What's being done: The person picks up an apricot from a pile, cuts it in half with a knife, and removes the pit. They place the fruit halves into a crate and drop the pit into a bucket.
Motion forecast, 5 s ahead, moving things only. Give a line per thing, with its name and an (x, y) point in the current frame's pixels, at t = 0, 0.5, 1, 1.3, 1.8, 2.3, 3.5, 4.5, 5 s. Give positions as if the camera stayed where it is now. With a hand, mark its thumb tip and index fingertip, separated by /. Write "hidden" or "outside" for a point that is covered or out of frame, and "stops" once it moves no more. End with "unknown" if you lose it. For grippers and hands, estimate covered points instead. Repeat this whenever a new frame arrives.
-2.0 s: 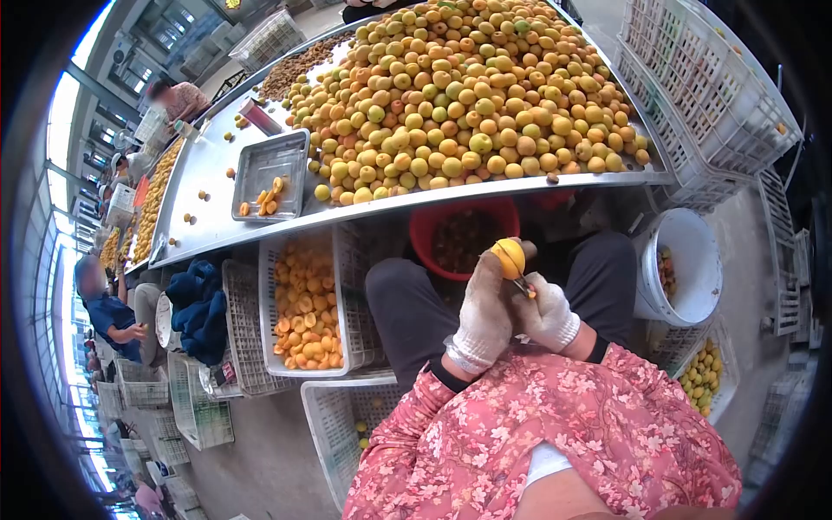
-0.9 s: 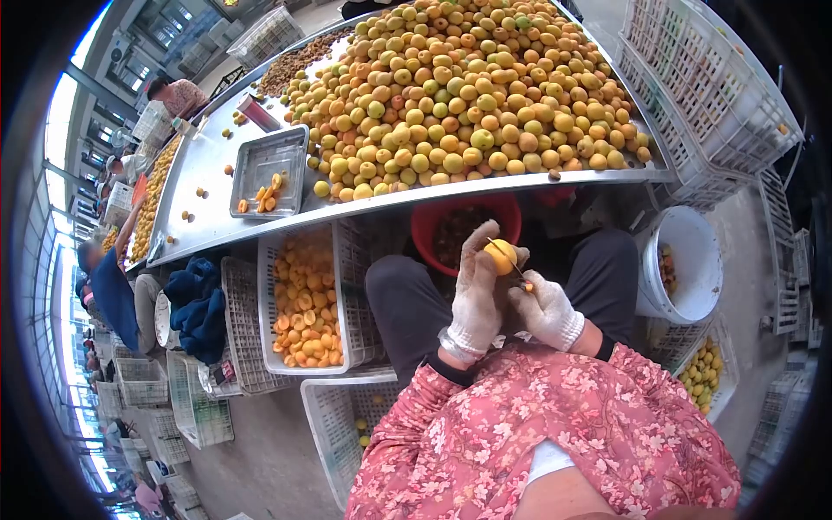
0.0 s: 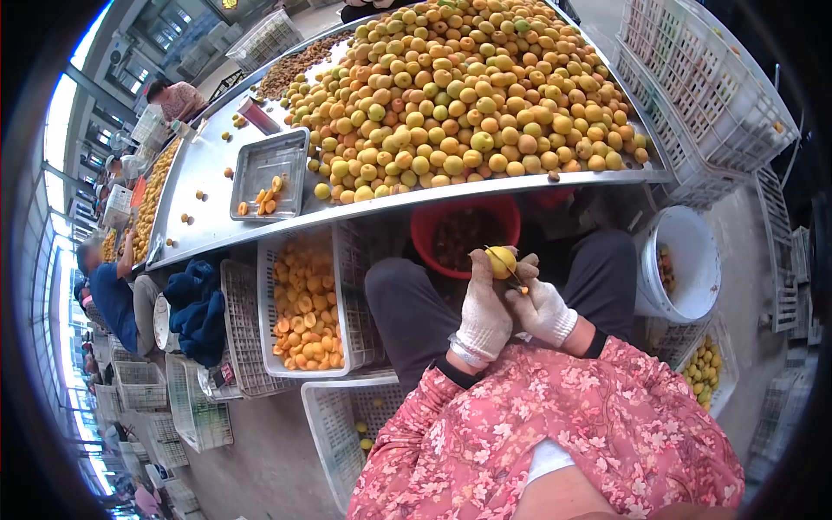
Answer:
curved knife with red handle: (519, 283) (506, 271) (520, 286) (526, 290) (528, 238) (494, 247) (554, 231) (566, 234) (570, 227)
yellow apricot: (501, 261) (490, 255) (492, 267) (508, 269) hidden hidden (499, 279) (510, 306) (513, 307)
left hand: (468, 254)/(513, 253) (483, 249)/(492, 237) (500, 267)/(499, 250) (510, 277)/(507, 251) (518, 270)/(518, 249) (486, 271)/(503, 260) (476, 268)/(500, 255) (517, 298)/(511, 276) (528, 314)/(517, 285)
right hand: (509, 298)/(507, 272) (500, 281)/(504, 275) (510, 299)/(505, 310) (515, 299)/(518, 289) (518, 250)/(521, 248) (483, 250)/(505, 259) (521, 232)/(521, 244) (532, 237)/(533, 237) (553, 216)/(547, 235)

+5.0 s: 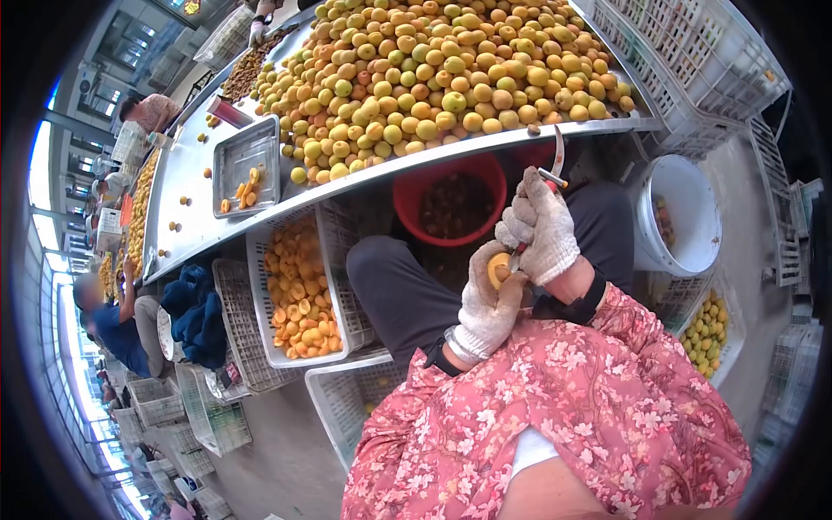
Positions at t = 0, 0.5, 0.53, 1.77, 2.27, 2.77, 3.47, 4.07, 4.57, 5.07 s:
curved knife with red handle: (553, 179) (561, 182) (560, 181) (537, 193) (492, 179) (492, 212) (639, 78) (618, 66) (537, 170) (507, 224)
yellow apricot: (499, 270) (498, 276) (499, 277) (498, 271) (420, 238) (270, 287) hidden hidden hidden hidden
orange apricot: hidden hidden hidden hidden hidden hidden hidden (604, 69) (502, 176) (477, 229)
left hand: (516, 278)/(501, 247) (514, 276)/(499, 245) (515, 277)/(500, 246) (502, 262)/(507, 255) (425, 241)/(423, 221) (267, 288)/(272, 279) (432, 162)/(445, 162) (474, 157)/(478, 158) (495, 174)/(501, 160) (448, 218)/(484, 212)
right hand: (531, 169)/(527, 190) (539, 189)/(530, 200) (540, 187)/(531, 202) (515, 208)/(514, 219) (471, 199)/(472, 186) (481, 229)/(493, 220) (624, 85)/(628, 80) (604, 80)/(600, 69) (524, 184)/(519, 160) (506, 239)/(502, 245)

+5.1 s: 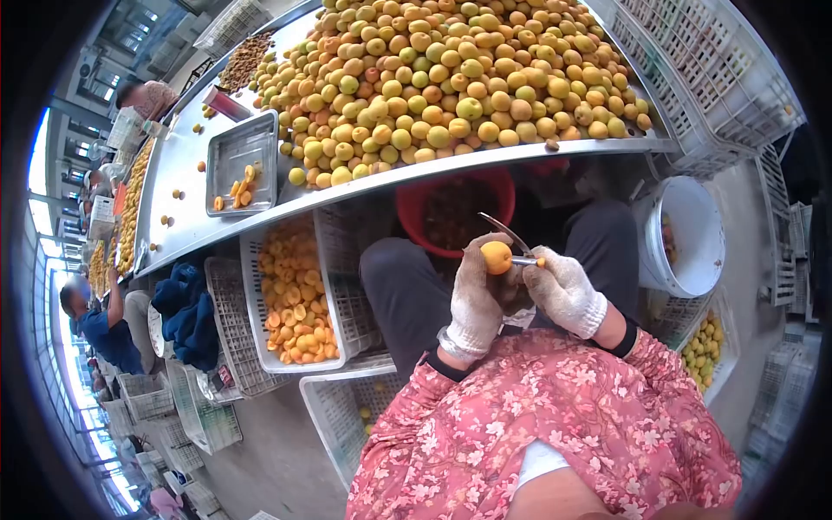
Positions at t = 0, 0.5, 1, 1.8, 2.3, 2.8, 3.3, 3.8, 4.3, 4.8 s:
curved knife with red handle: (528, 255) (525, 264) (534, 249) (524, 281) (519, 283) (515, 282) (522, 281) stops
left hand: (466, 245)/(503, 238) (484, 257)/(502, 249) (460, 245)/(496, 231) (447, 256)/(495, 237) (446, 255)/(504, 245) (450, 259)/(503, 251) (482, 260)/(495, 233) (476, 253)/(493, 226) (462, 255)/(491, 227) (472, 251)/(502, 230)
right hand: (526, 271)/(521, 276) (513, 282)/(515, 275) (538, 252)/(520, 284) (516, 299)/(518, 290) (510, 301)/(515, 289) (508, 298)/(508, 287) (510, 298)/(517, 288) (506, 294)/(511, 283) stops

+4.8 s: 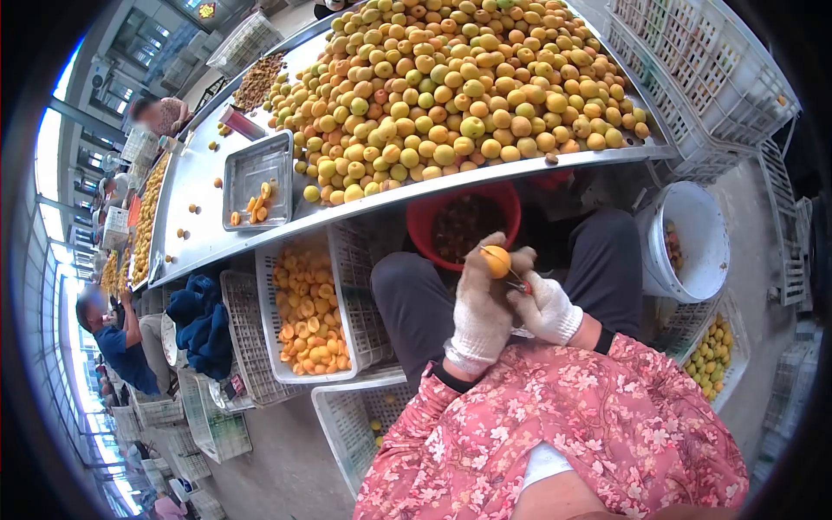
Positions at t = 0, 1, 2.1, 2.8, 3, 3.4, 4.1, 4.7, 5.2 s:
curved knife with red handle: (521, 285) (506, 287) (518, 287) (514, 275) (535, 250) (577, 234) (552, 271) (578, 237) (555, 255)
orange apricot: (494, 261) (493, 275) (502, 284) (490, 287) (490, 297) (514, 315) (516, 319) stops
left hand: (473, 258)/(501, 239) (498, 272)/(499, 258) (510, 295)/(507, 264) (463, 274)/(482, 259) (477, 288)/(487, 266) (517, 307)/(518, 278) (524, 311)/(518, 290) (525, 309)/(523, 290) (520, 308)/(517, 293)
right hand: (508, 296)/(511, 286) (505, 301)/(494, 311) (512, 302)/(507, 266) (504, 297)/(492, 273) (513, 268)/(507, 251) (538, 237)/(535, 210) (513, 272)/(517, 245) (545, 232)/(544, 216) (512, 256)/(515, 232)

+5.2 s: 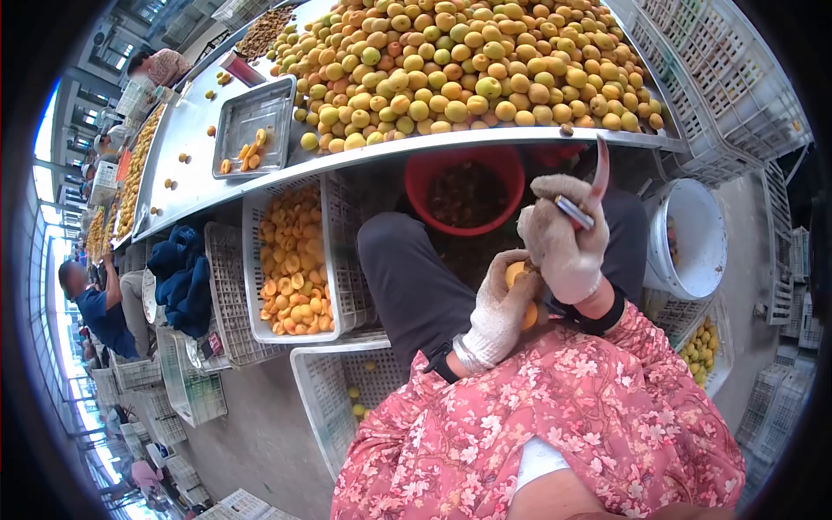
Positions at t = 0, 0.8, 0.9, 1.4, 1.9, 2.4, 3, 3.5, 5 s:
curved knife with red handle: (581, 213) (580, 199) (590, 194) (503, 208) (559, 136) (656, 112) (673, 113) (648, 114) (529, 244)
orange apricot: (521, 289) (527, 287) (525, 282) (510, 262) (352, 206) hidden hidden hidden hidden
orange apricot: (655, 121) (655, 121) (655, 121) (655, 121) (655, 121) (655, 121) (651, 125) (644, 121) (503, 254)
left hand: (529, 272)/(525, 257) (541, 285)/(536, 263) (541, 277)/(538, 265) (477, 211)/(521, 223) (343, 189)/(342, 179) (328, 181)/(337, 174) (483, 206)/(479, 190) (484, 211)/(482, 194) (520, 269)/(509, 229)
right hand: (535, 209)/(540, 184) (559, 185)/(559, 188) (569, 177)/(570, 181) (506, 233)/(507, 203) (543, 151)/(545, 135) (646, 118)/(655, 113) (663, 112)/(669, 112) (647, 121)/(653, 125) (533, 265)/(530, 262)

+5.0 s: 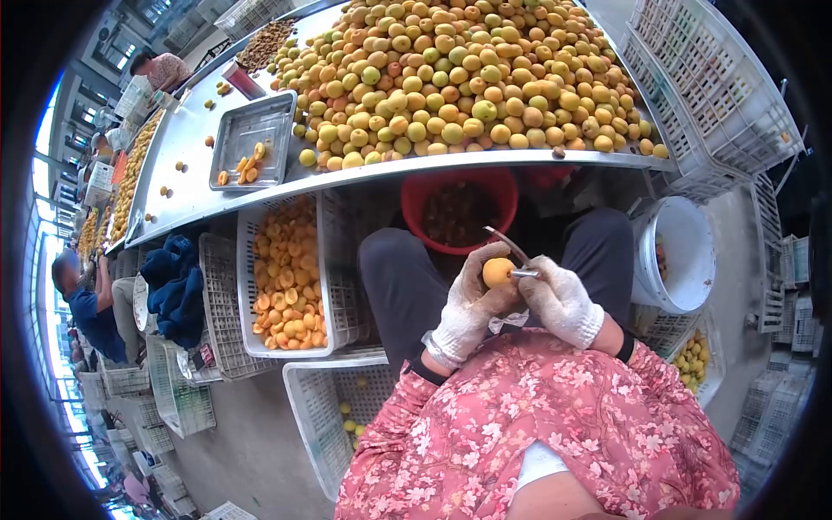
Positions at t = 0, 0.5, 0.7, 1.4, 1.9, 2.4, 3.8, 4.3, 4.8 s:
curved knife with red handle: (523, 264) (520, 274) (518, 264) (506, 242) (502, 264) (498, 265) (497, 268) (491, 262) (497, 274)
orange apricot: (498, 273) (499, 278) (496, 269) (442, 235) (458, 239) (467, 239) (470, 245) (461, 250) (463, 256)
left hand: (515, 287)/(504, 249) (502, 284)/(499, 258) (497, 272)/(493, 249) (441, 246)/(449, 212) (457, 251)/(467, 216) (458, 246)/(472, 219) (445, 239)/(486, 230) (463, 242)/(470, 226) (468, 259)/(477, 233)
right hand: (526, 283)/(523, 281) (516, 290)/(516, 286) (511, 280)/(509, 278) (500, 256)/(493, 266) (494, 285)/(493, 276) (486, 282)/(489, 266) (483, 282)/(486, 263) (480, 277)/(486, 265) (494, 285)/(497, 279)

